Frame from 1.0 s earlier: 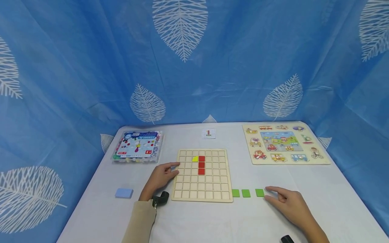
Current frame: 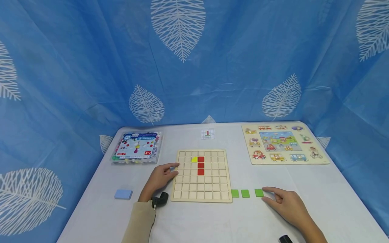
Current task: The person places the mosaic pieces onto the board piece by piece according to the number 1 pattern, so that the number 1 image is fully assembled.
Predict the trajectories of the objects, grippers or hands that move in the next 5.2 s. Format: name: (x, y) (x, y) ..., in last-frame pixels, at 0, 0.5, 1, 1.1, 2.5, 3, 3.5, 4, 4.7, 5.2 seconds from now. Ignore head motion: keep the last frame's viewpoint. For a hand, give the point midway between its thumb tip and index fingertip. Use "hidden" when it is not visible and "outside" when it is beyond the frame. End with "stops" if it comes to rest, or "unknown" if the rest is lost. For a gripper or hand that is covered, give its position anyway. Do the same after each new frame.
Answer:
green square mosaic tile: (259, 193) (259, 193) (259, 193) (259, 193) (258, 188) (251, 181) (233, 185) (214, 182) (198, 177) (194, 179)
right hand: (264, 195) (264, 195) (263, 195) (263, 194) (263, 190) (255, 184) (236, 187) (217, 184) (200, 179) (196, 180)

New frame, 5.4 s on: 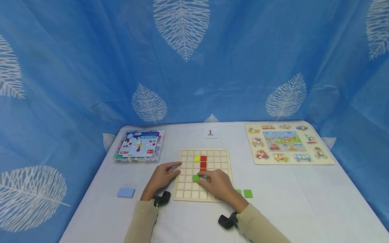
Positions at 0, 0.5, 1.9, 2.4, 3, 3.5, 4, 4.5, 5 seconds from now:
right hand: (198, 180) (198, 180) (201, 178) (217, 184) (245, 186) (254, 193) (252, 195) stops

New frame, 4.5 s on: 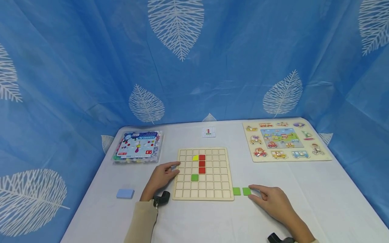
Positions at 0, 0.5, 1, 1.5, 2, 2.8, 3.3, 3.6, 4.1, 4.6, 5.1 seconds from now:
green square mosaic tile: (247, 191) (247, 191) (246, 191) (246, 189) (241, 188) (223, 184) (211, 182) (208, 179) (202, 178) stops
right hand: (251, 193) (251, 193) (250, 193) (250, 191) (245, 190) (226, 185) (214, 183) (210, 181) (205, 179) stops

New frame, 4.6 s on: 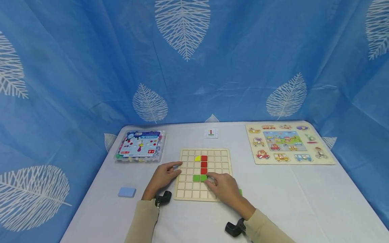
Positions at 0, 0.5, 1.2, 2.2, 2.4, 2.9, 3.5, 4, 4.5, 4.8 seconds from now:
green square mosaic tile: (241, 192) (241, 192) (241, 192) (241, 192) (241, 192) (241, 192) (239, 194) (240, 194) (237, 192) (232, 190)
right hand: (206, 179) (206, 178) (214, 181) (242, 193) (242, 195) (242, 194) (242, 195) (242, 195) (240, 193) (235, 191)

